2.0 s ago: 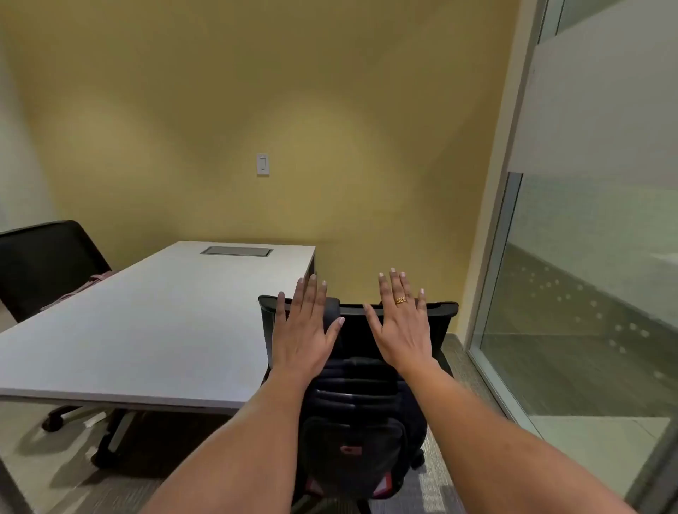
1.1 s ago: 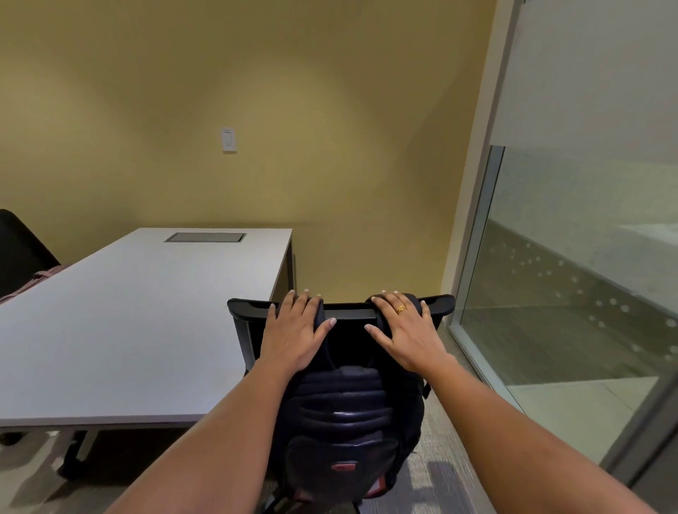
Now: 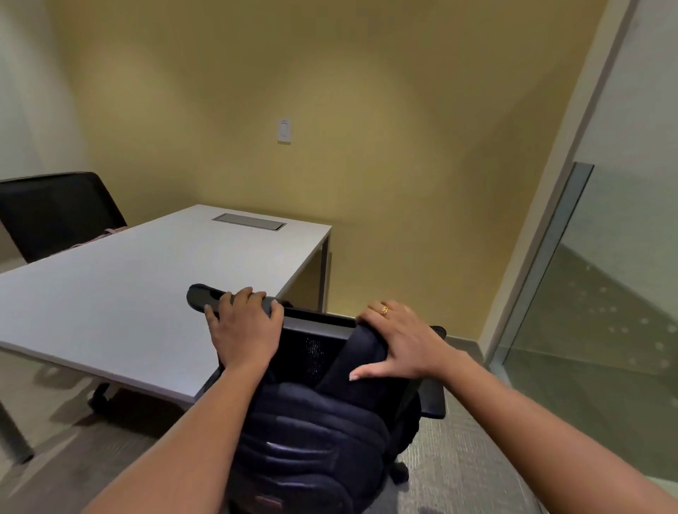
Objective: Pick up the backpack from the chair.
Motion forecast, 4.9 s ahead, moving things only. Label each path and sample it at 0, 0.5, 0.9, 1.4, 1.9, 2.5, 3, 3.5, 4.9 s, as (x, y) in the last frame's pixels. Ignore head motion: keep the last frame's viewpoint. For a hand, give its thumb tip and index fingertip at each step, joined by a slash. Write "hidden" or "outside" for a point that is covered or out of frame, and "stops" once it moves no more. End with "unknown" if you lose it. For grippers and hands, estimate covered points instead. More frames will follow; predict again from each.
black backpack with red logo: (312, 440) (312, 442) (314, 435) (313, 436) (320, 436) (329, 438) (325, 449) (295, 453) (191, 444)
left hand: (270, 303)/(262, 299) (267, 301)/(259, 297) (260, 298)/(253, 298) (257, 300)/(250, 300) (261, 300)/(254, 303) (261, 302)/(254, 304) (265, 303)/(254, 304) (273, 302)/(257, 295) (181, 276)/(175, 285)
right hand: (350, 373)/(360, 325) (374, 374)/(376, 324) (386, 366)/(375, 326) (384, 355)/(404, 329) (405, 343)/(389, 312) (421, 324)/(423, 322) (401, 392)/(391, 329) (373, 391)/(394, 342) (245, 375)/(296, 331)

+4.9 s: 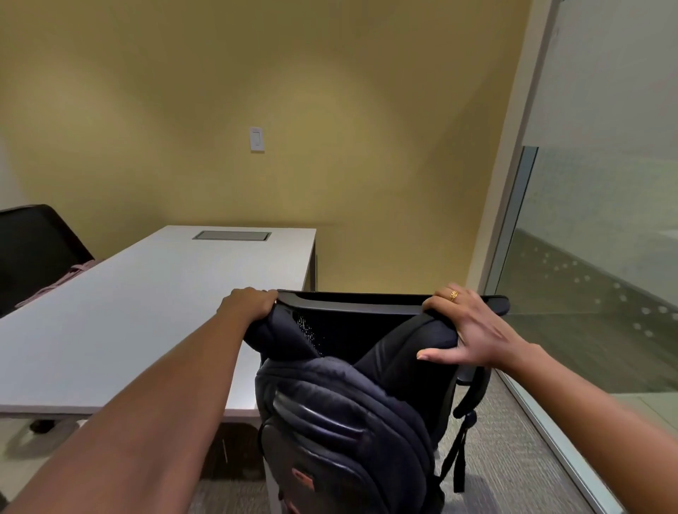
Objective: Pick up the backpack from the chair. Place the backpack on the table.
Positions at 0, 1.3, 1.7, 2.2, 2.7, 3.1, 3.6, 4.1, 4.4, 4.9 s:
black backpack with red logo: (347, 435) outside outside outside outside (671, 264) (608, 235) (548, 211) (508, 204) (451, 197)
left hand: (270, 290)/(254, 301) (460, 392)/(437, 354) (647, 454)/(638, 413) outside outside outside/(673, 167) (608, 178)/(605, 161) (549, 170)/(539, 151) (502, 172)/(494, 162) (447, 169)/(439, 163)
right hand: (416, 354)/(425, 313) outside outside outside outside outside (625, 181)/(624, 179) (556, 170)/(557, 168) (509, 170)/(506, 166) (451, 169)/(447, 166)

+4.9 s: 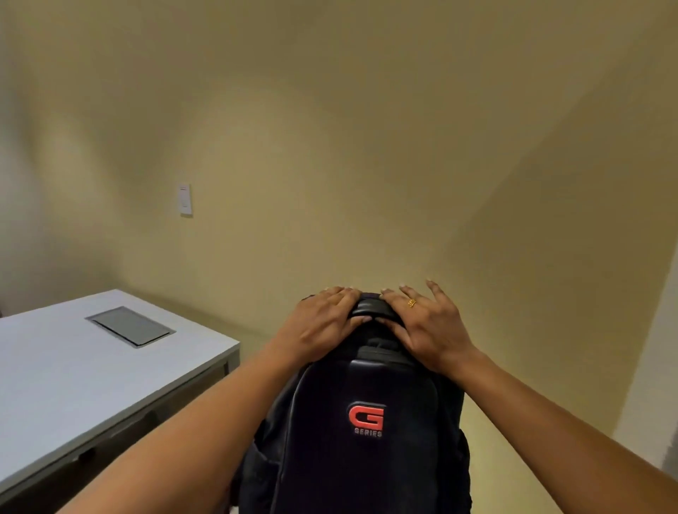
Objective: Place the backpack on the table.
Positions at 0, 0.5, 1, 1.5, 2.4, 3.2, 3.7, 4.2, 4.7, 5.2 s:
black backpack with red logo: (358, 419) (290, 328) (211, 284) (161, 266) (140, 258) (123, 267) (118, 272) (124, 272) (150, 266) (163, 263)
left hand: (368, 314)/(359, 287) (283, 253)/(270, 245) (205, 217)/(193, 214) (156, 196)/(141, 198) (122, 219)/(107, 208) (116, 224)/(85, 211) (107, 216)/(99, 209) (111, 218)/(111, 211) (133, 217)/(127, 213) (152, 214)/(143, 210)
right hand: (381, 318)/(388, 300) (294, 257)/(296, 244) (215, 221)/(220, 217) (163, 199)/(165, 196) (125, 219)/(125, 210) (115, 216)/(104, 209) (104, 231)/(116, 216) (88, 239)/(116, 215) (154, 236)/(150, 218) (179, 230)/(175, 229)

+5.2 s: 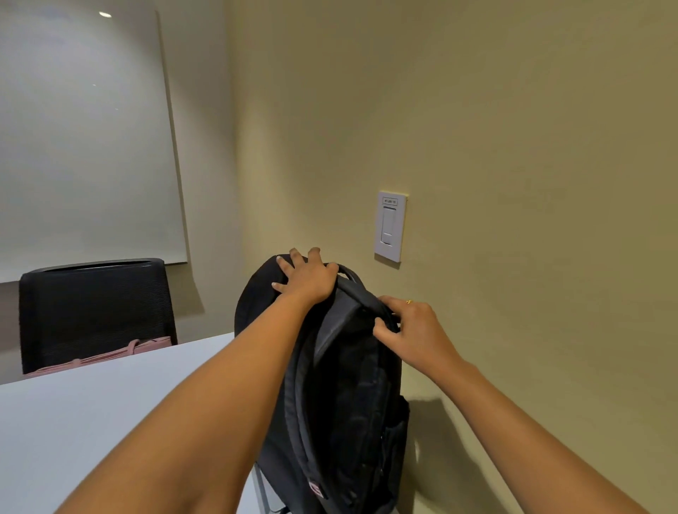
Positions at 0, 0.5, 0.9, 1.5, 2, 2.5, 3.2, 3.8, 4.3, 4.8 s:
black backpack with red logo: (334, 392) (360, 383) (355, 384) (344, 379) (333, 385) (353, 382) (346, 402) (335, 375) stops
left hand: (329, 264)/(316, 249) (378, 270)/(357, 255) (355, 279)/(347, 257) (308, 318)/(298, 272) (284, 285)/(282, 251) (320, 343)/(304, 311) (304, 371)/(293, 339) (314, 494)/(302, 438) outside unknown
right hand: (378, 318)/(369, 310) (414, 315)/(410, 312) (364, 291)/(373, 266) (334, 378)/(329, 338) (288, 341)/(283, 305) (329, 364)/(324, 326) (323, 378)/(322, 340) (352, 493)/(361, 431) outside unknown

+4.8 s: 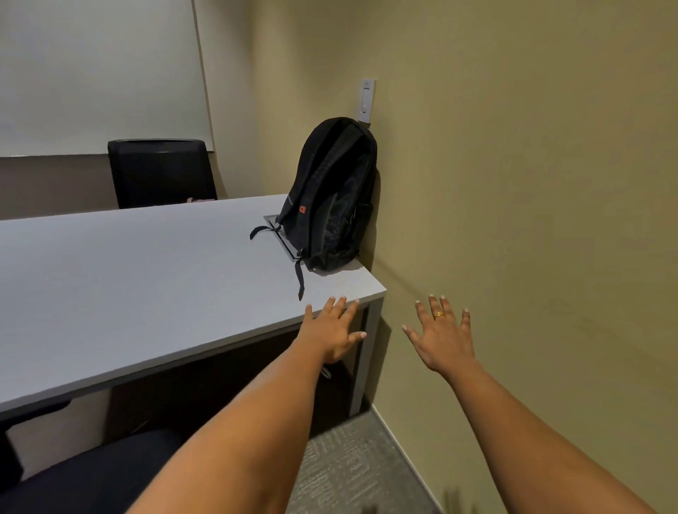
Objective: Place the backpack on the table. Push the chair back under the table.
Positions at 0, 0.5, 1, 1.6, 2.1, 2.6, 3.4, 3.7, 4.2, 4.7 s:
left hand: (363, 330)/(356, 296) (328, 461)/(335, 401) outside unknown
right hand: (405, 321)/(418, 295) (387, 461)/(419, 420) outside unknown

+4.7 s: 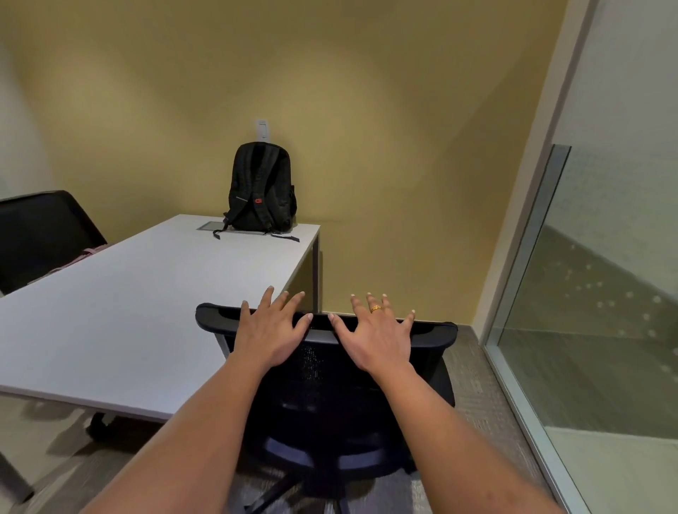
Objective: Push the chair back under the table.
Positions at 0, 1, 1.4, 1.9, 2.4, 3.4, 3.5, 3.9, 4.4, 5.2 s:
black mesh office chair: (328, 403) (346, 396) (346, 379) (339, 358) (330, 344) (308, 320) (307, 318) (303, 312) (300, 312) (280, 305)
left hand: (311, 312)/(301, 287) (394, 301)/(358, 276) (398, 272)/(358, 259) (388, 246)/(353, 240) (388, 230)/(355, 230) (363, 209)/(338, 215) (361, 206)/(338, 213) (360, 198)/(340, 206) (357, 192)/(345, 200) (325, 193)/(313, 201)
right hand: (331, 312)/(353, 290) (404, 291)/(401, 272) (413, 269)/(405, 253) (414, 245)/(403, 235) (408, 228)/(394, 222) (372, 203)/(360, 199) (370, 201)/(358, 197) (366, 196)/(354, 193) (361, 194)/(348, 192) (341, 193)/(326, 189)

